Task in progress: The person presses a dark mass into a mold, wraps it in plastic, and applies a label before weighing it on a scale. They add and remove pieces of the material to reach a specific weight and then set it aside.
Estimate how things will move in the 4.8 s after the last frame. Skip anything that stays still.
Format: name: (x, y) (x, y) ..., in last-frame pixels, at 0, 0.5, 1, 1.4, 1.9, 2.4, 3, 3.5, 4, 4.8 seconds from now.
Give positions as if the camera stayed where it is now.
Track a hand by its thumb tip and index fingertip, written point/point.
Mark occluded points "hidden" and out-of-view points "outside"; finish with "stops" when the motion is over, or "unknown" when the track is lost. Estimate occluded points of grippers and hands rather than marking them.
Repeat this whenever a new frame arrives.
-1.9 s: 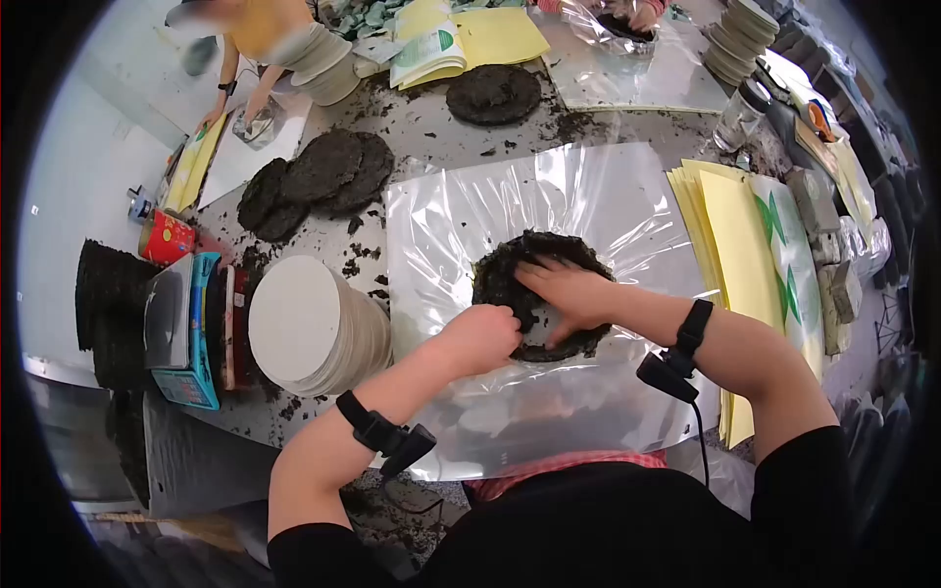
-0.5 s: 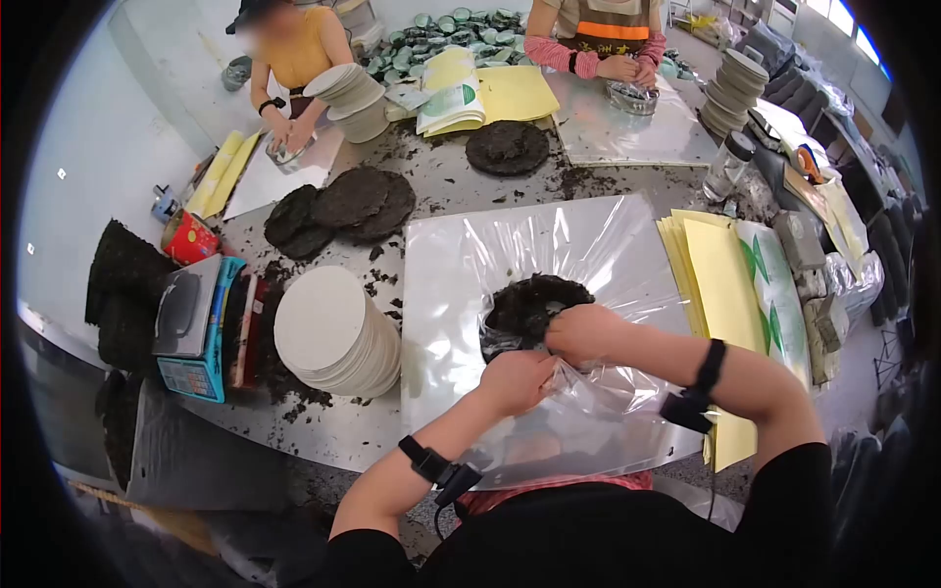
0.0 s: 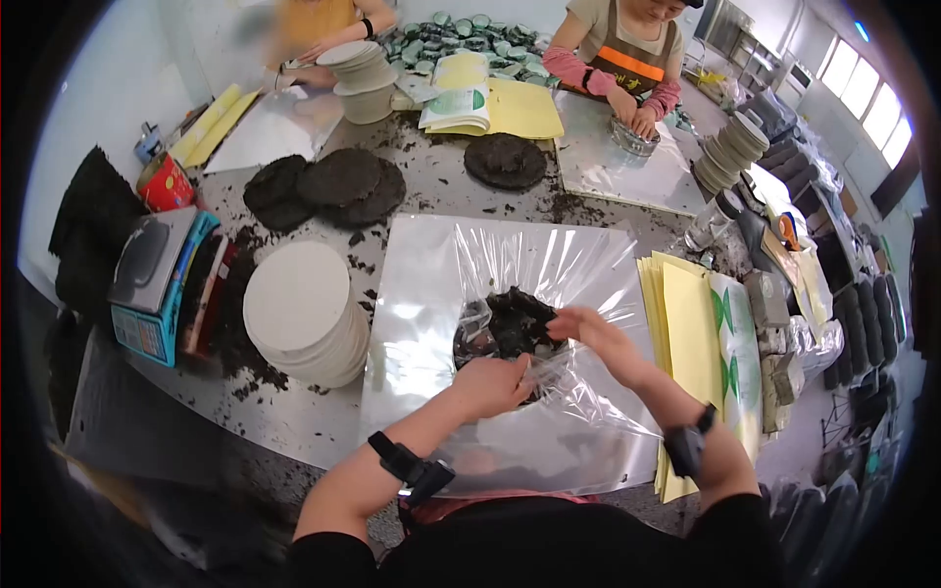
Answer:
dark seaweed cake: (507, 335) (517, 339) (516, 352) (529, 350) (525, 350) (525, 356) (540, 345) (533, 342) (539, 337) (563, 373)
clear plastic wrapping sheet: (537, 326) (549, 323) (499, 316) (523, 336) (520, 353) (518, 357) (531, 346) (528, 341) (539, 337) (553, 359)
round green and white label: hidden hidden hidden hidden hidden hidden (812, 368) (545, 346) (538, 326) (564, 374)
metal ring mold: hidden (516, 398) (513, 389) (531, 381) (525, 389) (537, 354) (537, 354) (537, 354) (537, 354) (523, 395)
left hand: (531, 383)/(525, 365) (539, 394)/(557, 353) (498, 345)/(477, 302) (507, 336)/(528, 318) (523, 348)/(526, 314) (527, 370)/(538, 329) (543, 362)/(551, 320) (545, 373)/(553, 331) (513, 347)/(517, 306) (500, 333)/(501, 325)
right hand: (568, 380)/(559, 363) (580, 431)/(580, 380) (520, 366)/(517, 351) (524, 351)/(534, 301) (523, 354)/(522, 331) (583, 389)/(582, 368) (832, 381)/(835, 371) (544, 399)/(554, 329) (500, 367)/(503, 322) (537, 417)/(541, 374)

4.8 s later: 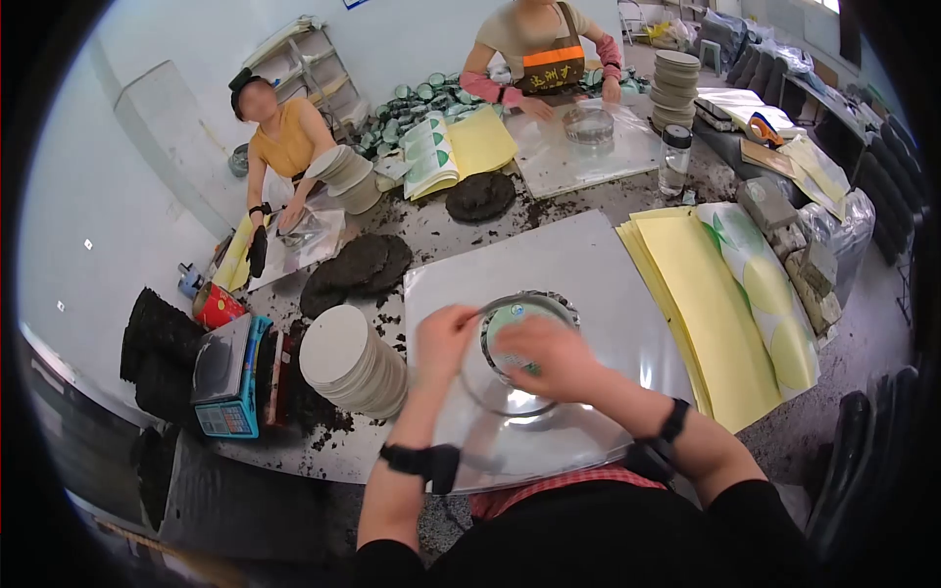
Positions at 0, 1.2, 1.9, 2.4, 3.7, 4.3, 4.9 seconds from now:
dark seaweed cake: (531, 335) (478, 358) hidden hidden hidden hidden hidden
clear plastic wrapping sheet: (532, 331) (473, 344) hidden hidden hidden hidden hidden
round green and white label: (522, 332) (485, 382) hidden hidden hidden hidden hidden
dark seaweed disc: hidden hidden hidden (146, 378) (146, 378) (134, 350) (211, 369)
left hand: (475, 321)/(475, 316) (412, 385)/(392, 346) (372, 528)/(359, 517) outside (131, 392)/(129, 401) (124, 367)/(114, 359) (162, 384)/(163, 375)
right hand: (512, 373)/(502, 337) (537, 362)/(544, 306) (424, 279)/(420, 286) (406, 515)/(388, 507) (201, 455)/(203, 446) (185, 409)/(184, 392) (313, 358)/(328, 349)

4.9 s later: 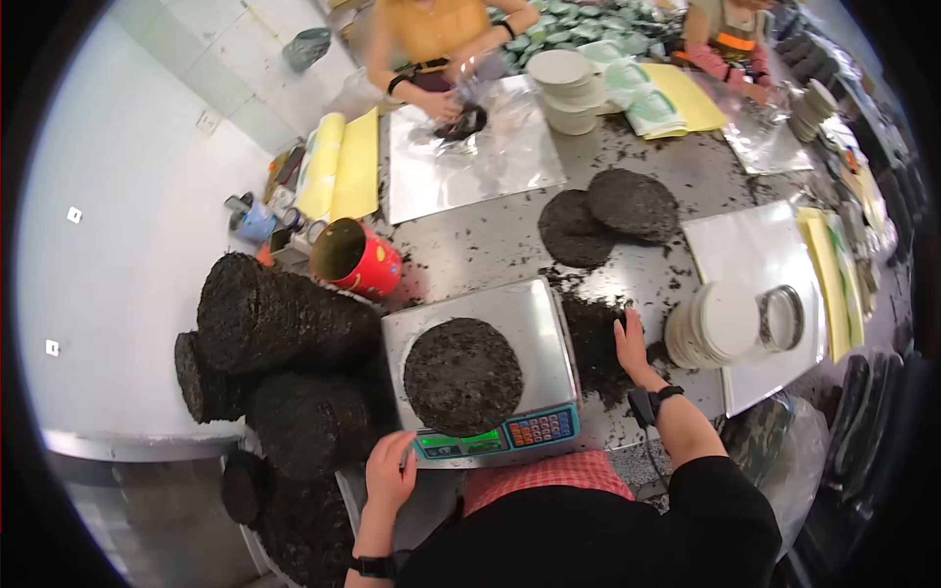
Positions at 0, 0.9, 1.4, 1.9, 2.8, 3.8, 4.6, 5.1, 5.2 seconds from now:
dark seaweed disc: (462, 376) (462, 376) (537, 278) (451, 262) stops
dark seaweed disc: (298, 423) (303, 420) (279, 427) (429, 395) (430, 408) (466, 370) (468, 370) (704, 181) (719, 160)
torn piece of dark seaweed: hidden hidden hidden hidden hidden (494, 375) (615, 366) (739, 219) (739, 214)
left hand: (408, 451)/(408, 435) (287, 442)/(272, 437) (264, 460)/(249, 448) (450, 446)/(442, 427) (338, 418)/(331, 403) (460, 375)/(435, 343) (429, 385)/(413, 354) (290, 415)/(264, 392) (273, 437)/(245, 429)
right hand: (618, 323)/(628, 309) (592, 347)/(592, 326) (552, 300)/(565, 283) (502, 360)/(494, 342) (571, 375)/(578, 350) (496, 402)/(495, 377) (640, 372)/(617, 364) (756, 242)/(737, 232) (756, 238)/(743, 229)

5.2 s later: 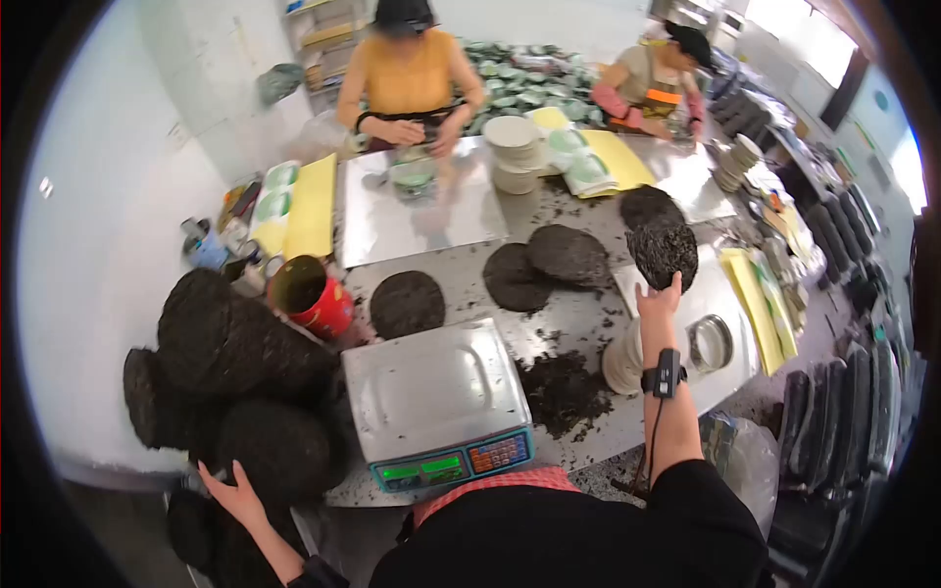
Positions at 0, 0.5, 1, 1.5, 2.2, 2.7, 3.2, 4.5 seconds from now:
torn piece of dark seaweed: (665, 253) (465, 400) (531, 356) (420, 387) (515, 293) (450, 394) (573, 350) (493, 412)
dark seaweed disc: (273, 451) (257, 447) (413, 386) (392, 402) (472, 303) (396, 194) stops
dark seaweed disc: hidden hidden (270, 455) (270, 455) (270, 455) (274, 449) (358, 422) (449, 405)
left hand: (235, 464)/(205, 454) (246, 478)/(217, 475) (433, 439)/(416, 400) (396, 398)/(390, 370) (364, 393)/(344, 366) (259, 473)/(229, 472) (360, 494)/(362, 497) (389, 389)/(401, 386)
right hand: (680, 270)/(668, 266) (481, 404)/(488, 397) (542, 376)/(539, 357) (446, 378)/(425, 379) (533, 304)/(522, 300) (456, 407)/(454, 395) (566, 375)/(572, 366) (492, 404)/(483, 396)

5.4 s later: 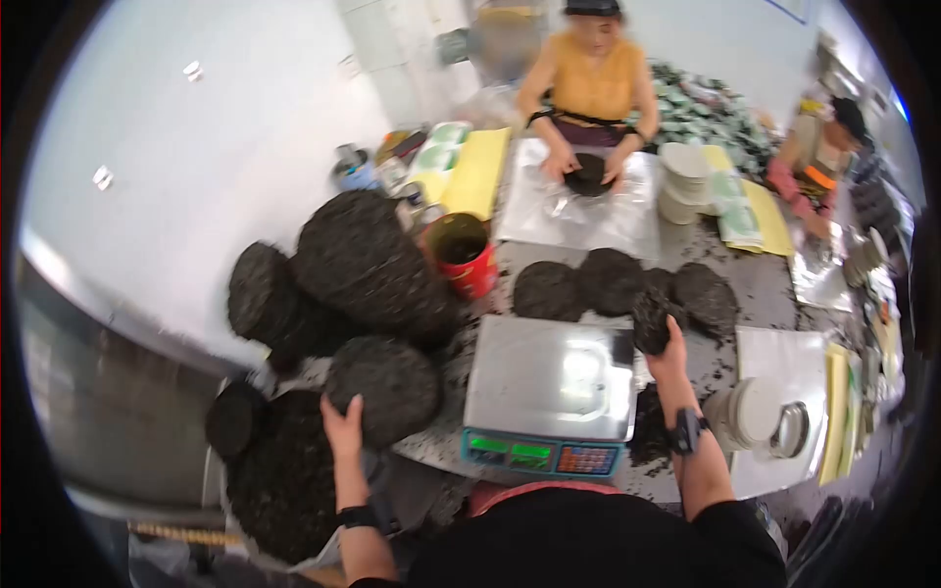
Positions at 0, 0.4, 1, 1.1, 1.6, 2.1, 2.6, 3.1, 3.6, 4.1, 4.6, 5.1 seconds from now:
torn piece of dark seaweed: (651, 319) (617, 409) (646, 416) (605, 398) (653, 380) (650, 423) (687, 385) (607, 413) (597, 430) (674, 403) (707, 343) (654, 388)
dark seaweed disc: (379, 390) (404, 375) (551, 403) (547, 404) (547, 404) (566, 396) (558, 395) (558, 395) (562, 395) (631, 377) (680, 296) (680, 296)
left hand: (357, 399)/(330, 387) (394, 423)/(384, 412) (536, 387)/(523, 354) (567, 401)/(565, 372) (494, 373)/(491, 361) (561, 372)/(552, 360) (336, 383)/(312, 372) (375, 393)/(339, 374) (574, 396)/(572, 394) (637, 366)/(633, 336) (356, 383)/(333, 374) (361, 408)/(344, 402)
right hand: (670, 318)/(657, 310) (636, 401)/(628, 396) (659, 414)/(656, 404) (619, 402)/(617, 390) (657, 375)/(646, 376) (651, 427)/(641, 410) (699, 388)/(686, 381) (612, 420)/(606, 411) (603, 445)/(602, 432) (680, 394)/(669, 386) (719, 340)/(713, 335) (663, 384)/(659, 380)

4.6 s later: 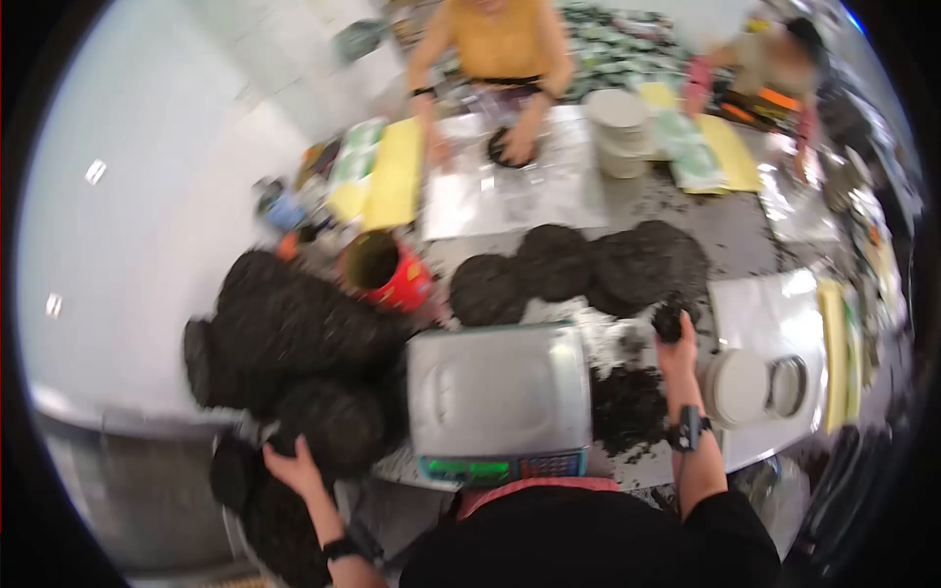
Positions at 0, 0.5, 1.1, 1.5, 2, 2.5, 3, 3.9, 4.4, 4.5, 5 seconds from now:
torn piece of dark seaweed: (672, 319) (607, 390) (623, 425) (614, 406) (615, 330) (654, 362) (629, 412) (629, 273) (617, 383) stops
dark seaweed disc: (326, 426) (310, 433) (488, 411) (488, 411) (599, 318) (632, 249) stops
dark seaweed disc: hidden hidden (323, 443) (332, 426) (315, 429) (486, 407) (502, 412) (570, 275) (501, 397) (501, 397) (496, 407)
left hand: (300, 439)/(279, 434) (305, 466)/(289, 462) (383, 429)/(363, 409) (313, 446)/(290, 447) (303, 470)/(289, 464) (436, 442)/(408, 416) (315, 441)/(288, 437) (536, 276)/(520, 253) (431, 367)/(409, 335) (407, 385)/(388, 357) (468, 443)/(442, 385)
right hand: (685, 314)/(678, 309) (611, 394)/(607, 386) (635, 440)/(637, 429) (615, 421)/(604, 405) (630, 341)/(626, 328) (643, 372)/(645, 364) (629, 427)/(625, 417) (628, 278)/(622, 270) (639, 367)/(653, 350) (636, 373)/(646, 354) (506, 433)/(494, 400)

